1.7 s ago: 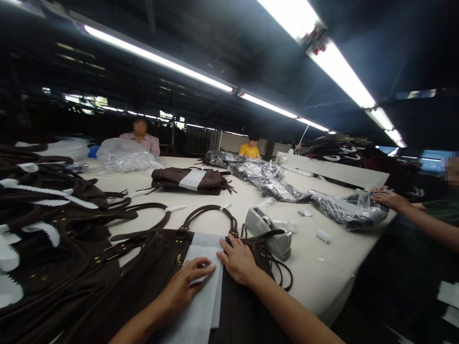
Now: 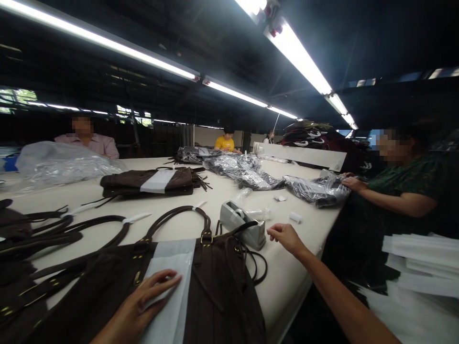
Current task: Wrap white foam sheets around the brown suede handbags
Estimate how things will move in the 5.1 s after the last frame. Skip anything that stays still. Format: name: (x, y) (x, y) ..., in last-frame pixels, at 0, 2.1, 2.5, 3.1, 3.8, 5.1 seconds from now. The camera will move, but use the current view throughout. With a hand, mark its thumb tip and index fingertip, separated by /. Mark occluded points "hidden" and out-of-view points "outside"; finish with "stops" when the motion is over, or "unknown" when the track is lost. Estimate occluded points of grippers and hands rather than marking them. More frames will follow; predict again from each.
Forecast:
white foam sheet: (166, 290) outside (164, 299) (164, 285) (167, 283) (171, 336)
left hand: (164, 297)/(178, 279) (163, 309)/(180, 288) (165, 300)/(180, 284) stops

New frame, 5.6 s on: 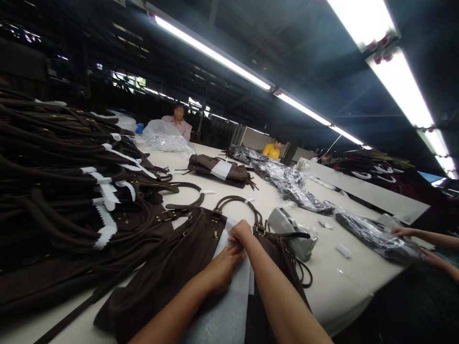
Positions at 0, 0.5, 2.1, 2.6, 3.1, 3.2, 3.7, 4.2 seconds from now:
brown suede handbag: (215, 285) (215, 285) (231, 285) (231, 295) (229, 290) (238, 293) (232, 279) (223, 285)
white foam sheet: (229, 289) (232, 282) hidden hidden (228, 280) (240, 286) (232, 274) (223, 278)
right hand: (224, 235)/(227, 232) (222, 239)/(230, 240) (324, 311)/(306, 304) (310, 306)/(301, 310) (290, 291)/(293, 298) (296, 281)/(290, 287) (287, 285)/(287, 280) (287, 263)/(285, 262)

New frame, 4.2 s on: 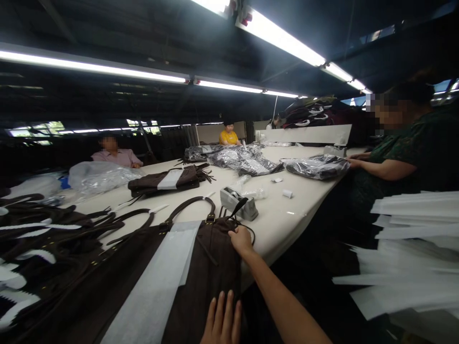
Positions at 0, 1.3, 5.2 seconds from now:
brown suede handbag: (159, 285) (160, 294) (166, 181)
white foam sheet: (159, 279) (159, 293) (168, 181)
left hand: (229, 323)/(239, 302) (44, 328)/(35, 324) unknown
right hand: (231, 232)/(233, 231) (227, 247)/(229, 242) (194, 169)/(196, 168)

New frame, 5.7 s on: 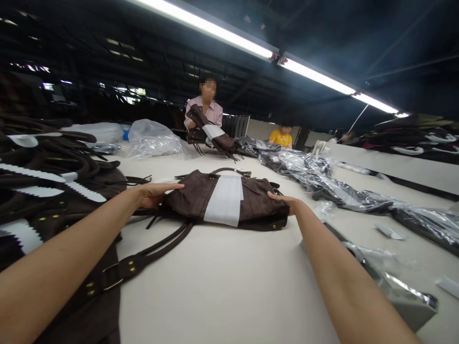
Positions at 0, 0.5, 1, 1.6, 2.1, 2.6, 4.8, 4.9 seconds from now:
brown suede handbag: (226, 201) (222, 198) (221, 202) (222, 198) (223, 198) (221, 198) (218, 185) (215, 183)
white foam sheet: (224, 201) (223, 197) (220, 202) (222, 198) (225, 194) (221, 195) (220, 186) (217, 184)
left hand: (185, 188)/(182, 192) (172, 196)/(167, 197) (173, 211)/(182, 211) (176, 207)/(196, 197) (228, 232)/(236, 198) (229, 230)/(240, 201) (202, 179)/(199, 181) (188, 174)/(180, 171)
right hand: (266, 193)/(266, 203) (273, 210)/(274, 210) (249, 239)/(239, 221) (262, 227)/(259, 201) (264, 202)/(268, 204) (265, 201)/(265, 204) (240, 209)/(241, 201) (242, 204)/(240, 203)

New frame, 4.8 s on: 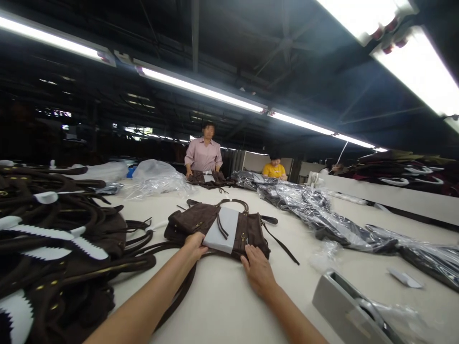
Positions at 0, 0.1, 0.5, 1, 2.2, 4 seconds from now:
brown suede handbag: (221, 230) (218, 229) (221, 229) (219, 222) (222, 218) (222, 218)
white foam sheet: (222, 230) (220, 229) (222, 229) (220, 222) (222, 216) (222, 216)
left hand: (204, 223)/(201, 225) (192, 219)/(183, 216) (178, 244)/(187, 232) (182, 234)/(188, 224) outside outside
right hand: (244, 256)/(243, 246) (246, 250)/(243, 248) (253, 256)/(263, 245) (253, 239)/(248, 231) outside/(252, 319) unknown

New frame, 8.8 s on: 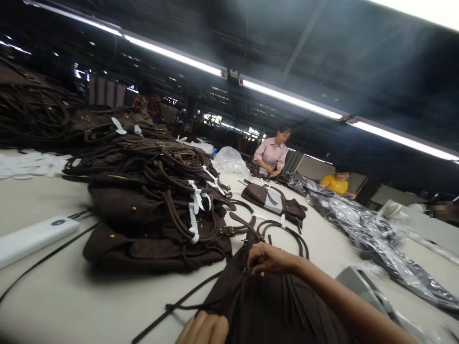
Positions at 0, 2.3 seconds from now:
brown suede handbag: (269, 306) (265, 325)
right hand: (250, 278)/(248, 272) (199, 287)/(206, 257)

